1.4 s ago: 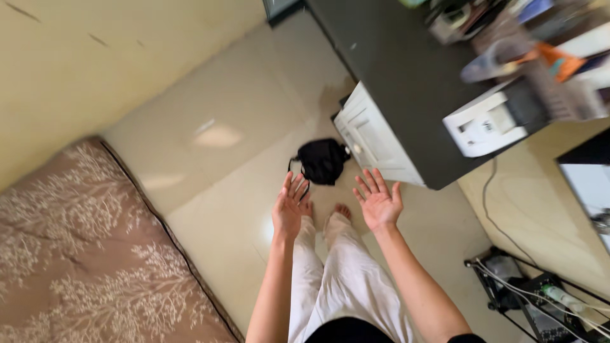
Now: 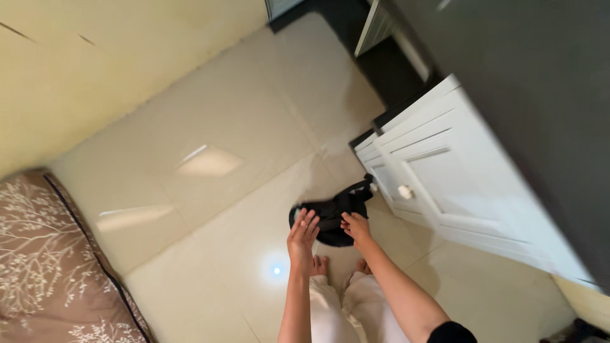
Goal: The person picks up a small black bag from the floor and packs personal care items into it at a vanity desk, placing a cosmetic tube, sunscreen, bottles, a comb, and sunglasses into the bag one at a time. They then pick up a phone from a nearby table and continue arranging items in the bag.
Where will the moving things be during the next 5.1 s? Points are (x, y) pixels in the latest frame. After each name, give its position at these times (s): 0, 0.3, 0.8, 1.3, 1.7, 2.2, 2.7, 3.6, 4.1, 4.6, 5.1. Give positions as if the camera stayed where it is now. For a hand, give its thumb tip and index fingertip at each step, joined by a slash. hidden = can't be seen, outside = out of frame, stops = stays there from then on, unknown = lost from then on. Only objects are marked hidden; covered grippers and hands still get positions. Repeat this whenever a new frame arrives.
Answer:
small black bag: (330, 221) (346, 229) outside hidden hidden hidden outside outside outside outside outside
left hand: (303, 221)/(304, 210) (320, 250)/(319, 231) outside unknown
right hand: (342, 212)/(343, 216) (355, 234)/(360, 243) outside unknown

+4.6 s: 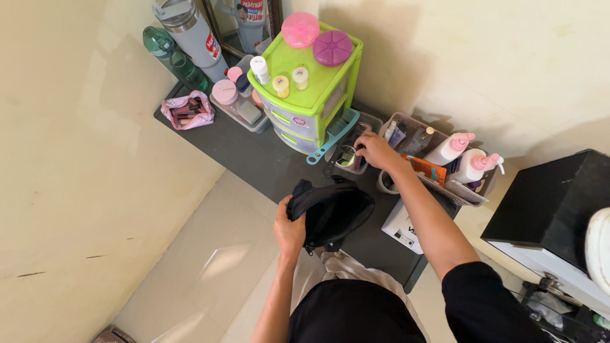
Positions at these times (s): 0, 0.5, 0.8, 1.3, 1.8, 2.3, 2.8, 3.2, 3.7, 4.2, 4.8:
pink lip gloss tube with black cap: hidden (358, 143) (368, 168) (336, 194) hidden hidden hidden hidden hidden hidden hidden
black comb: hidden hidden hidden hidden hidden hidden hidden hidden (349, 167) (355, 158) (375, 138)
right hand: (357, 153)/(357, 146) (391, 133)/(383, 129) (411, 161)/(396, 152) (343, 187)/(343, 179) (340, 215)/(336, 209) (345, 214)/(337, 209) (342, 182)/(341, 182) (342, 147)/(339, 138) (343, 161)/(333, 155) (347, 161)/(342, 153) (385, 136)/(382, 134)

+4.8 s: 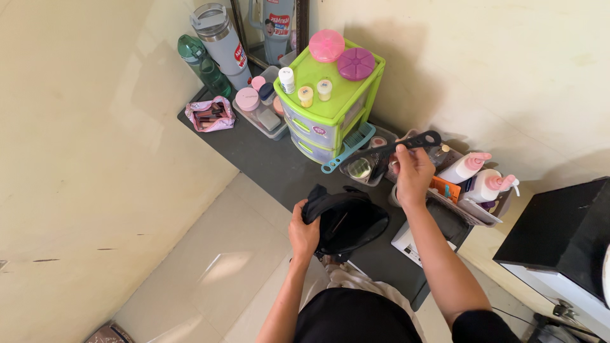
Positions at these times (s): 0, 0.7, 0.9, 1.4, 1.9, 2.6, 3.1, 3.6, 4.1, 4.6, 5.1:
black comb: (391, 149) (369, 198) (341, 222) hidden hidden hidden hidden hidden hidden hidden hidden
round white compact mirror: (358, 168) (358, 168) (358, 168) (358, 168) (358, 168) (358, 168) (358, 168) (358, 168) (354, 166) (354, 165) (356, 184)
right hand: (401, 147)/(398, 145) (368, 199)/(366, 193) (347, 227)/(344, 218) (349, 227)/(339, 225) (348, 229)/(338, 227) (355, 156)/(354, 151) (353, 174)/(362, 156) (362, 170)/(363, 168) (360, 171)/(361, 173) (364, 167)/(361, 161) (372, 188)/(364, 179)

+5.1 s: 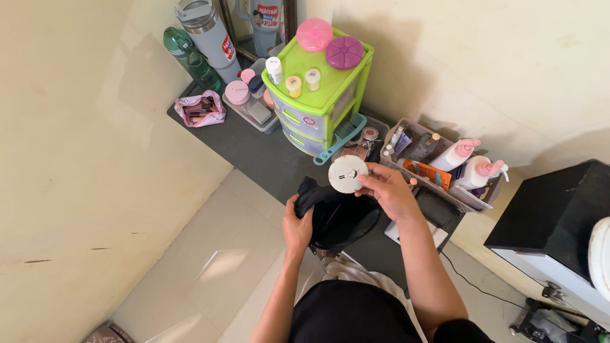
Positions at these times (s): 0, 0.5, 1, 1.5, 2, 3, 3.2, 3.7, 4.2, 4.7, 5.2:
small black bag: (339, 217) (335, 218) (336, 218) (362, 218) (359, 221) (359, 217) (361, 219) (362, 218) (361, 219) (355, 216) (360, 215)
round white compact mirror: (348, 174) (338, 215) (349, 217) stops
slim clear spray bottle with white cap: (398, 132) (398, 132) (398, 132) (398, 132) (398, 132) (405, 139) (411, 132) (463, 132) (388, 188) (363, 205) hidden
left hand: (310, 204)/(301, 195) (310, 206)/(301, 196) (311, 207)/(300, 196) (332, 208)/(327, 191) (333, 204)/(327, 191) (332, 204)/(327, 192) (334, 205)/(329, 193) (336, 201)/(331, 192) stops
right hand: (363, 177)/(354, 168) (343, 214)/(337, 210) (344, 210)/(338, 205) (387, 183)/(380, 175) (406, 155)/(404, 146) (401, 145)/(410, 131) (427, 131)/(435, 117) (510, 132)/(512, 117) (408, 183)/(412, 168) (368, 209)/(365, 199) (384, 191)/(383, 183)

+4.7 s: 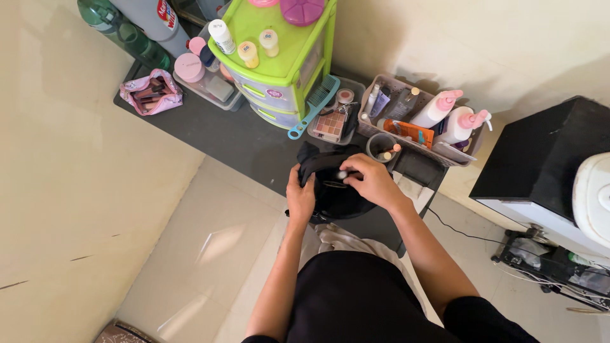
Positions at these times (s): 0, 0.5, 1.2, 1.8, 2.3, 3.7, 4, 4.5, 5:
lavender tube with white cap: (380, 102) (380, 102) (377, 103) (383, 103) (409, 114) (326, 189) stops
right hand: (348, 179)/(343, 168) (362, 158)/(361, 149) (379, 108)/(380, 90) (396, 101)/(395, 96) (442, 92)/(442, 91) (351, 186)/(335, 180) (353, 183)/(339, 179) (384, 132)/(377, 131) (371, 118)/(366, 104)

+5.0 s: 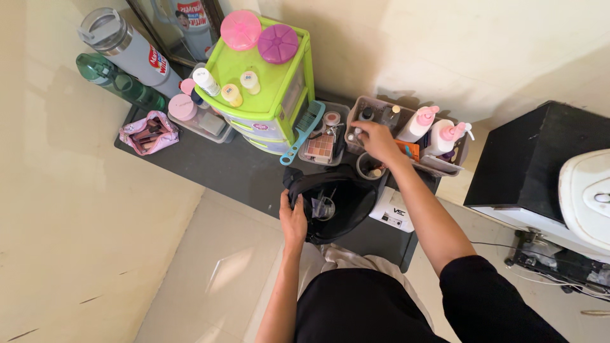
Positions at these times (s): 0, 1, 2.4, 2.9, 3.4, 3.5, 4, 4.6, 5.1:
slim white pen-shaped tube: (357, 132) (368, 112) (323, 208) (324, 217) stops
yellow bottle with purple cap: hidden hidden hidden hidden hidden hidden (456, 155) (444, 155) (461, 150)
right hand: (360, 135)/(353, 123) (401, 99)/(400, 83) (337, 208)/(322, 205) (336, 209)/(323, 201) (374, 182)/(367, 172) (395, 175)/(388, 165) (463, 161)/(465, 151) (444, 157)/(444, 151) (470, 154)/(468, 146)

